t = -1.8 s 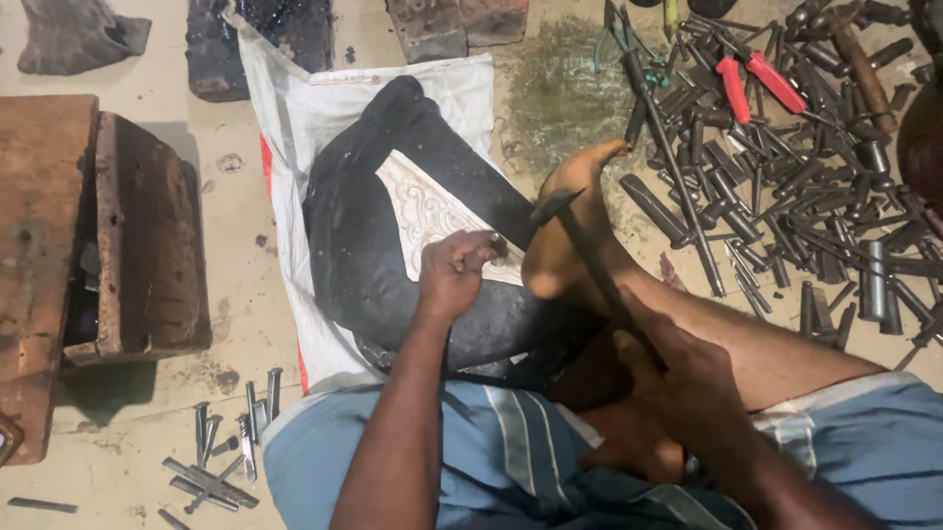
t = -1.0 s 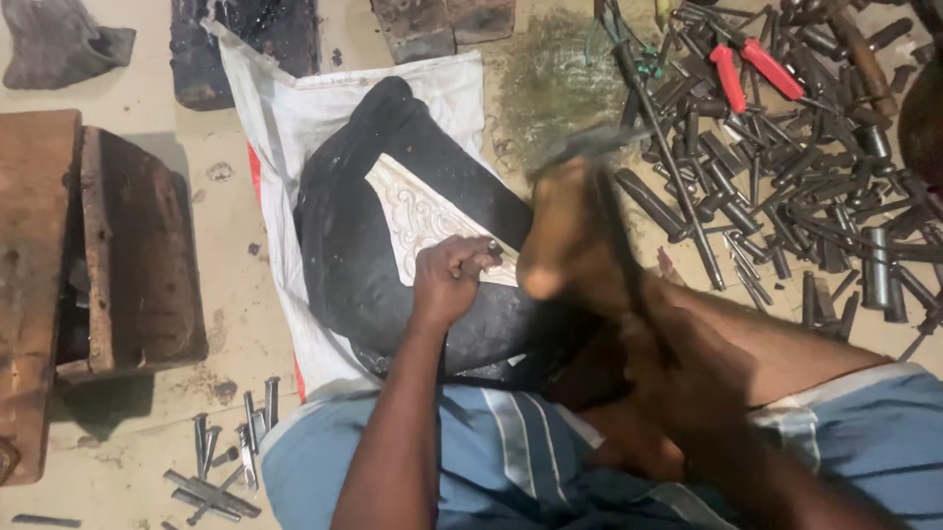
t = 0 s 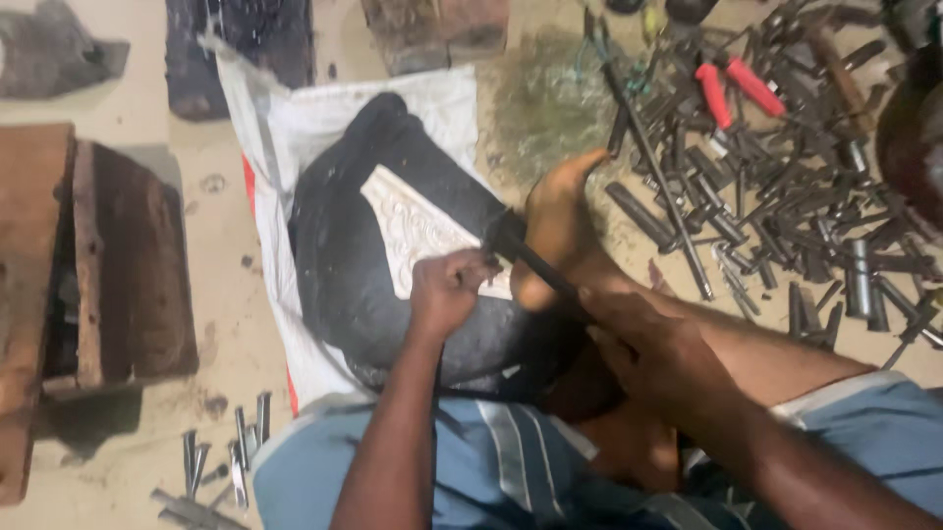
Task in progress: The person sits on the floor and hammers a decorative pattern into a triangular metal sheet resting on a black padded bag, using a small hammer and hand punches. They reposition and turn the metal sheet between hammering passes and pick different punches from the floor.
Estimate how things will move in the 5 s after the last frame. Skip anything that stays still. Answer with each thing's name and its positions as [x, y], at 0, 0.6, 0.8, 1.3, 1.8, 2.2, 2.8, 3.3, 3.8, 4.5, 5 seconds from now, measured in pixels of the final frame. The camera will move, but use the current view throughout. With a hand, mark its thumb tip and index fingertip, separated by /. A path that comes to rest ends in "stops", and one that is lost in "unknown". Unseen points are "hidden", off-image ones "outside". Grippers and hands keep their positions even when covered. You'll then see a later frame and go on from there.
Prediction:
small dark-handled hammer: [557, 283] [569, 287] [579, 322] [545, 386] [545, 354] [549, 350] hidden hidden hidden hidden [515, 331]
small steel punch: [480, 266] [489, 267] [485, 258] [298, 349] [315, 318] [316, 319] [357, 282] hidden hidden [327, 313] [327, 298]
left hand: [484, 266]/[486, 263] [491, 267]/[497, 259] [479, 261]/[483, 245] [313, 326]/[306, 318] [335, 304]/[308, 293] [336, 305]/[308, 291] [382, 271]/[350, 260] [344, 266]/[337, 267] [343, 276]/[314, 266] [346, 292]/[320, 283] [349, 288]/[317, 280]
right hand: [601, 348]/[593, 309] [615, 353]/[615, 316] [530, 258]/[541, 217] [526, 172]/[527, 162] [592, 119]/[549, 143] [642, 123]/[580, 164] [619, 127]/[564, 148] [564, 226]/[571, 173] [564, 228]/[582, 187] [579, 240]/[592, 204] [584, 235]/[598, 199]

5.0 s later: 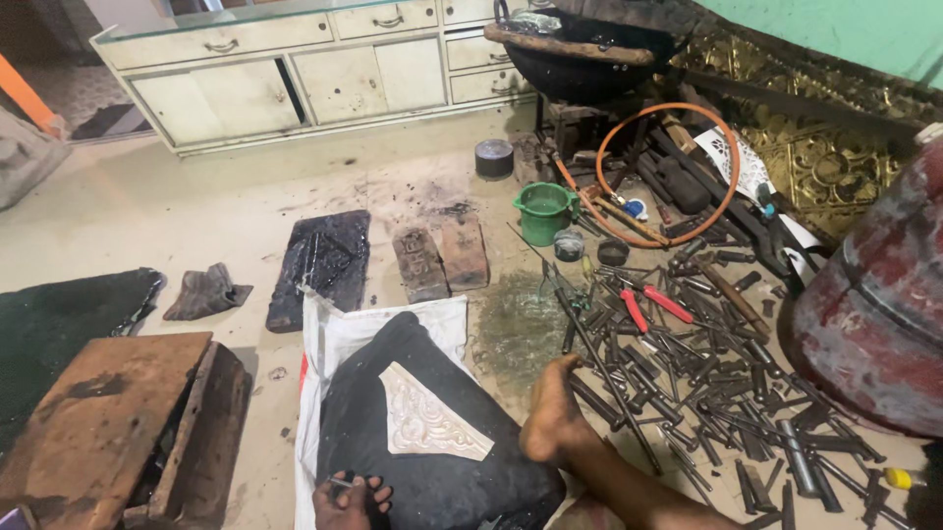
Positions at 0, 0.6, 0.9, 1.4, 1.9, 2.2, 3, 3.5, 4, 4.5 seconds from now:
left hand: [361, 472]/[337, 466] [367, 471]/[342, 463] [368, 472]/[344, 465] [370, 472]/[349, 464] [370, 473]/[349, 466] [370, 474]/[349, 467] [371, 474]/[350, 467] [371, 474]/[351, 466] [371, 477]/[353, 470] [368, 473]/[360, 465]
right hand: [560, 427]/[569, 396] [553, 429]/[563, 391] [550, 432]/[561, 390] [546, 421]/[555, 386] [559, 410]/[550, 368] [556, 401]/[556, 367] [573, 363]/[553, 347] [554, 410]/[559, 380] [559, 409]/[559, 373] [556, 412]/[564, 385]

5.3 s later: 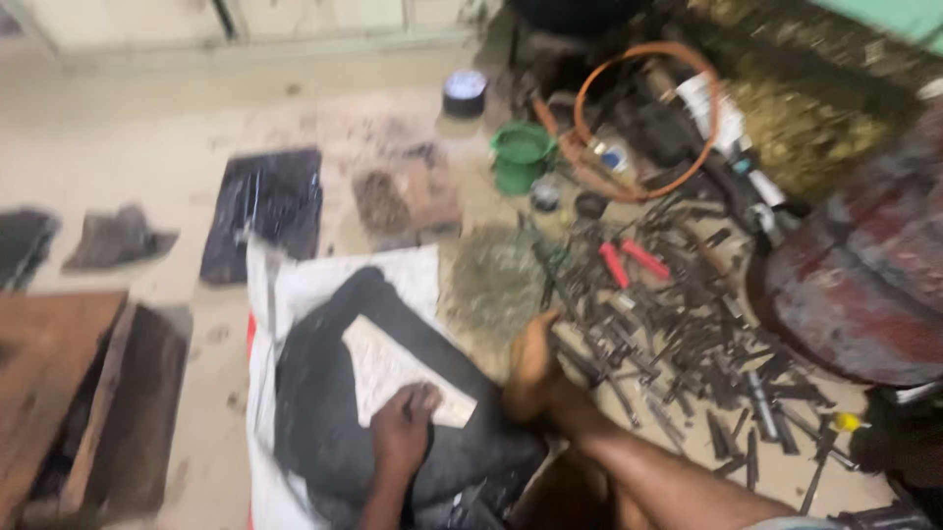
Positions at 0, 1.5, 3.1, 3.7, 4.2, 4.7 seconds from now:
small dark-handled hammer: hidden [515, 436] [504, 470] [492, 487] [484, 484] [489, 493]
small steel punch: [414, 400] [445, 404] [440, 384] [423, 395] [417, 395] [413, 397]
left hand: [433, 391]/[429, 384] [451, 400]/[451, 394] [454, 383]/[453, 378] [439, 389]/[442, 384] stops
right hand: [537, 371]/[538, 345] [554, 492]/[539, 445] [501, 361]/[503, 327] [504, 357]/[485, 319] [486, 362]/[497, 325] [504, 302]/[457, 312]

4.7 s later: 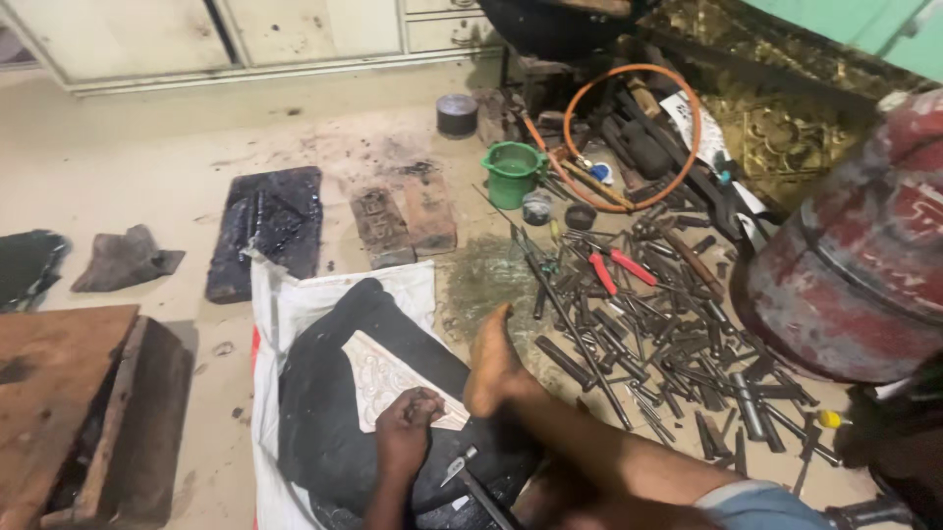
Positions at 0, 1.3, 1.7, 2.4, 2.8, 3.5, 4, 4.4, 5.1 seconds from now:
small dark-handled hammer: [488, 501] [539, 438] [512, 427] [531, 427] [529, 438] [548, 438] [532, 448] [549, 443] [538, 452]
small steel punch: [413, 408] [439, 411] [442, 412] [451, 412] [455, 413] [461, 419] stops
left hand: [430, 399]/[436, 398] [449, 410]/[447, 408] [448, 413]/[449, 410] [450, 415]/[452, 411] [454, 414]/[455, 414] [458, 419]/[465, 419] stops
right hand: [499, 313]/[454, 324] [586, 511]/[577, 463] [561, 496]/[548, 446] [566, 494]/[560, 456] outside/[557, 487] [552, 495]/[555, 443] [544, 484]/[549, 436] [523, 444]/[527, 405] [500, 415]/[504, 382]

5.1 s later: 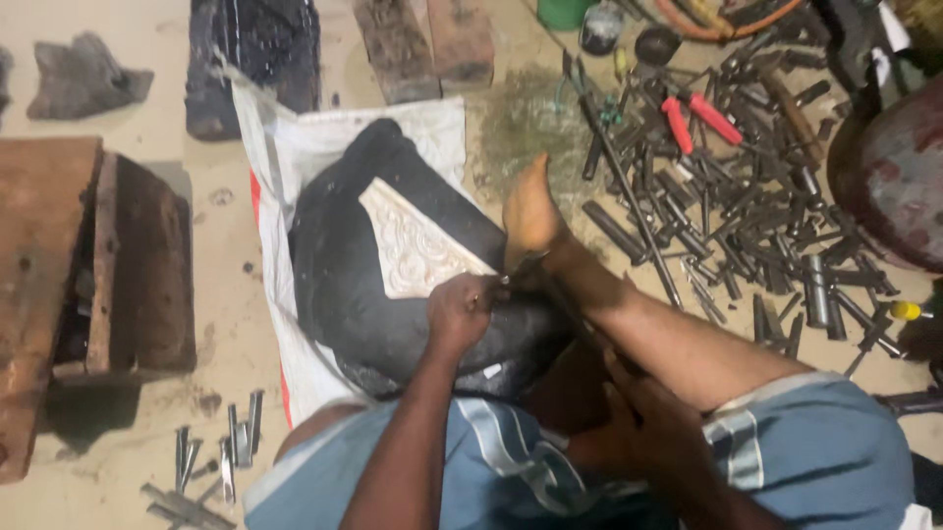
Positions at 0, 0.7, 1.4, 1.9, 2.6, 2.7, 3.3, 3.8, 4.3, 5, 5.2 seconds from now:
small dark-handled hammer: [578, 321] [591, 294] [579, 303] [572, 311] [574, 328] [592, 324] [550, 371] [533, 375] [533, 376] [536, 364] [541, 361]
small steel punch: [498, 284] [474, 272] [492, 279] [496, 281] [499, 285] [507, 283] [414, 324] hidden hidden hidden hidden
triangular embossed metal sheet: [415, 246] [415, 246] [415, 246] [415, 246] [415, 246] [415, 246] [415, 246] [415, 246] [407, 237] [362, 264] [385, 269]
left hand: [487, 286]/[497, 282] [482, 275]/[481, 267] [484, 291]/[496, 277] [492, 293]/[499, 281] [498, 293]/[503, 282] [500, 292]/[506, 282] [417, 330]/[409, 321] [431, 299]/[417, 271] [469, 245]/[445, 245] [367, 281]/[320, 275] [409, 301]/[371, 292]
right hand: [539, 280]/[545, 244] [595, 392]/[615, 340] [590, 391]/[605, 318] [540, 316]/[551, 271] [504, 218]/[509, 210] [505, 220]/[509, 215] [560, 405]/[552, 418] [539, 410]/[540, 426] [532, 409]/[537, 424] [537, 394]/[530, 392] [550, 398]/[539, 376]

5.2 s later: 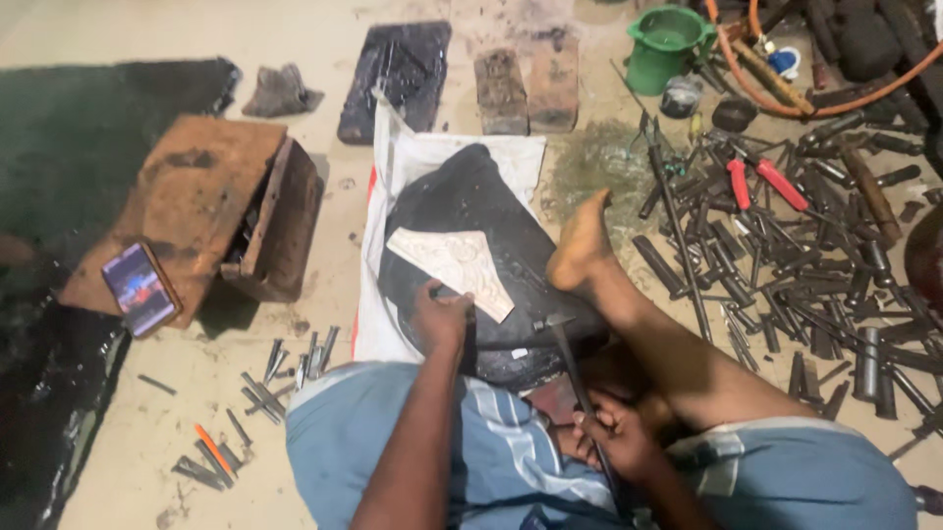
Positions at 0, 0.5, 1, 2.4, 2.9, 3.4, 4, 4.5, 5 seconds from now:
small dark-handled hammer: [578, 383] [584, 380] [589, 380] [582, 332] [599, 375] [593, 369] stops
triangular embossed metal sheet: [457, 265] [455, 267] [466, 273] [472, 310] [489, 314] [483, 312] [469, 291] stops
left hand: [471, 299]/[441, 285] [503, 317]/[478, 272] [415, 260]/[375, 233] [429, 354]/[418, 344] [443, 363]/[443, 347] [433, 362]/[437, 341] [431, 337]/[433, 318] [434, 348]/[436, 332] [438, 356]/[436, 338]
right hand: [580, 418]/[574, 398] [582, 417]/[578, 412] [586, 421]/[585, 404] [577, 364]/[579, 332] [613, 407]/[607, 387] [602, 397]/[597, 384] [606, 397]/[600, 382] [604, 399]/[620, 366] [599, 187]/[583, 212]

